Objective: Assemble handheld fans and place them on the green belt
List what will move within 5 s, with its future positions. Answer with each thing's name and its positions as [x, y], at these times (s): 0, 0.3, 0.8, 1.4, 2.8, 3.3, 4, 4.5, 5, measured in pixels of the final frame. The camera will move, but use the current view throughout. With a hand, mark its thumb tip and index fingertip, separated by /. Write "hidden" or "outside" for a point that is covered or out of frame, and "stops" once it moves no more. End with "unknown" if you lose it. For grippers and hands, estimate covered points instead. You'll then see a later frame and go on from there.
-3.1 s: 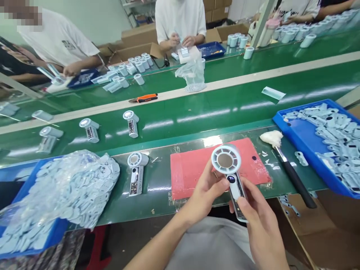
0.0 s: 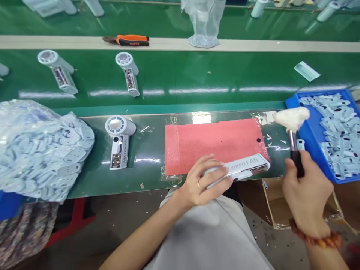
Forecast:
light blue handheld fan: [235, 170] [245, 180] [248, 181] [239, 141] [233, 143] [236, 146] [245, 147] [262, 131] [242, 138]
mallet with white wrapped head: [294, 143] [285, 143] stops
left hand: [223, 177]/[229, 181] [220, 193]/[225, 206] [222, 187]/[234, 182] [223, 161]/[221, 146] [225, 163]/[227, 150] [228, 165]/[226, 149] [227, 162]/[226, 148] [228, 148]/[238, 136] [217, 157]/[220, 154]
right hand: [284, 161]/[291, 151] [288, 156]/[284, 145] [242, 194]/[239, 174] [228, 162]/[226, 147] [224, 162]/[227, 146] [225, 160]/[225, 145] [225, 160]/[226, 143] [232, 160]/[236, 153] [224, 168]/[230, 158]

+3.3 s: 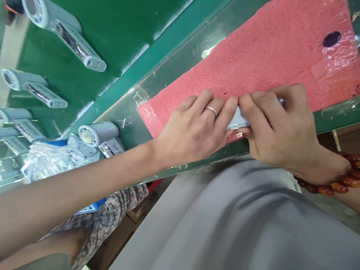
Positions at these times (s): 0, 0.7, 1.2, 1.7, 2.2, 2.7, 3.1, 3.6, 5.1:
light blue handheld fan: [238, 119] [237, 115] [243, 113] [228, 128] [225, 131] [230, 119] [228, 122] [229, 125] [118, 144]
light blue handheld fan: [65, 32] [65, 32] [65, 32] [65, 32] [65, 32] [65, 32] [65, 32] [65, 32] [183, 76]
left hand: [243, 138]/[238, 105] [240, 134]/[237, 103] [231, 115]/[252, 72] [216, 136]/[217, 133] [217, 139]/[209, 123] [230, 125]/[206, 73] [227, 128]/[205, 78] [231, 129]/[181, 84] [178, 62]/outside
right hand: [238, 127]/[234, 99] [237, 128]/[233, 96] [249, 129]/[256, 114] [236, 144]/[241, 131] [233, 145]/[236, 131] [248, 130]/[245, 121] [249, 133]/[245, 123] [232, 148]/[239, 125] unknown

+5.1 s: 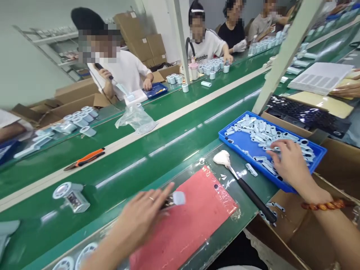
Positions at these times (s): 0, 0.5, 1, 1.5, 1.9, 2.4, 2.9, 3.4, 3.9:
light blue handheld fan: [166, 201] [178, 229] [173, 234] [173, 237] [174, 237] [176, 234] [175, 236] [176, 235] [192, 249]
small blue cover with black circle: hidden [188, 242] [145, 264] outside outside outside outside outside [176, 266]
left hand: [163, 204]/[172, 185] [200, 241]/[207, 220] [191, 255]/[179, 230] [182, 237]/[183, 228] [182, 237]/[184, 230] [183, 238]/[184, 225] [184, 236]/[185, 227] [182, 235]/[186, 231] [201, 262]/[189, 235]
right hand: [268, 149]/[268, 150] [213, 237]/[209, 241] [194, 250]/[187, 240] [185, 231]/[183, 239] [188, 228]/[184, 236] [186, 226]/[183, 227] [185, 231]/[185, 237] [186, 228]/[187, 236] [200, 264]/[201, 241]

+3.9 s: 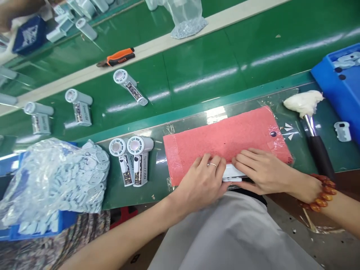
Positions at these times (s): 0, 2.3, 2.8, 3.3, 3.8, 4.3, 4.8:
light blue handheld fan: [231, 172] [195, 48] [237, 59] stops
light blue handheld fan: [130, 86] [130, 86] [144, 81] [249, 155] [248, 159] [248, 164] [254, 177]
small blue cover with black circle: [233, 179] hidden [235, 58] stops
small blue cover with black circle: hidden hidden hidden [307, 146] [252, 161] [250, 166] [252, 185]
left hand: [232, 182]/[223, 161] [197, 63]/[188, 63] [155, 85]/[152, 79] [239, 162]/[255, 145] [242, 167]/[244, 152] [244, 165]/[246, 160] [249, 188]/[248, 165]

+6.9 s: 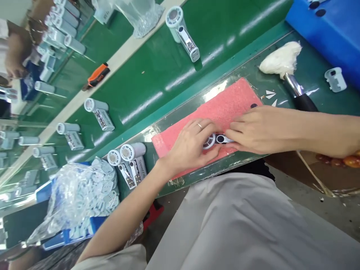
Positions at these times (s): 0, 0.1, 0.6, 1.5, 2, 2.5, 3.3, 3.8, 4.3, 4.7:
light blue handheld fan: [220, 140] [221, 140] [221, 140] [223, 140] [225, 142] [228, 141] [229, 141] [230, 143] [230, 142] [221, 151]
small blue cover with black circle: [226, 140] [226, 140] [227, 139] [230, 139] [228, 141] [233, 143] [230, 142] [231, 142] [230, 143] [222, 158]
left hand: [225, 145]/[225, 135] [225, 146]/[223, 135] [227, 147]/[225, 136] [228, 149]/[227, 137] [228, 146]/[231, 136] [230, 145]/[231, 140] [230, 149]/[229, 135] [229, 146]/[230, 136] [230, 149]/[229, 143] [218, 159]/[213, 140]
right hand: [227, 144]/[241, 138] [228, 147]/[241, 138] [231, 147]/[243, 140] [236, 152]/[252, 140] [227, 143]/[252, 145] [223, 141]/[251, 145] [236, 146]/[247, 144] [224, 146]/[252, 144] [226, 149]/[242, 142] [223, 158]/[219, 138]

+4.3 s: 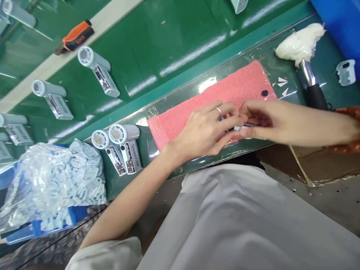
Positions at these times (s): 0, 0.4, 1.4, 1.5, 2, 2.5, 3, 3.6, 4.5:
mallet with white wrapped head: [311, 83] [311, 83] [311, 83] [311, 83] [311, 83] [311, 83] [311, 83] [311, 83] [269, 126]
light blue handheld fan: [240, 127] [228, 138] [225, 137] [224, 136] [225, 137] [229, 135] [229, 135] [226, 119] [224, 106]
small blue cover with black circle: [239, 129] [227, 145] hidden hidden hidden hidden hidden [229, 120] [228, 102]
left hand: [241, 134]/[238, 130] [223, 146]/[219, 126] [226, 145]/[219, 125] [226, 145]/[219, 125] [227, 145]/[219, 125] [227, 142]/[217, 128] [228, 142]/[219, 127] [220, 124]/[228, 102] [218, 117]/[215, 96]
right hand: [236, 134]/[250, 129] [228, 145]/[227, 123] [223, 142]/[224, 129] [223, 142]/[223, 128] [227, 141]/[219, 130] [231, 142]/[224, 125] [229, 142]/[223, 129] [243, 123]/[238, 114] [269, 146]/[276, 129]

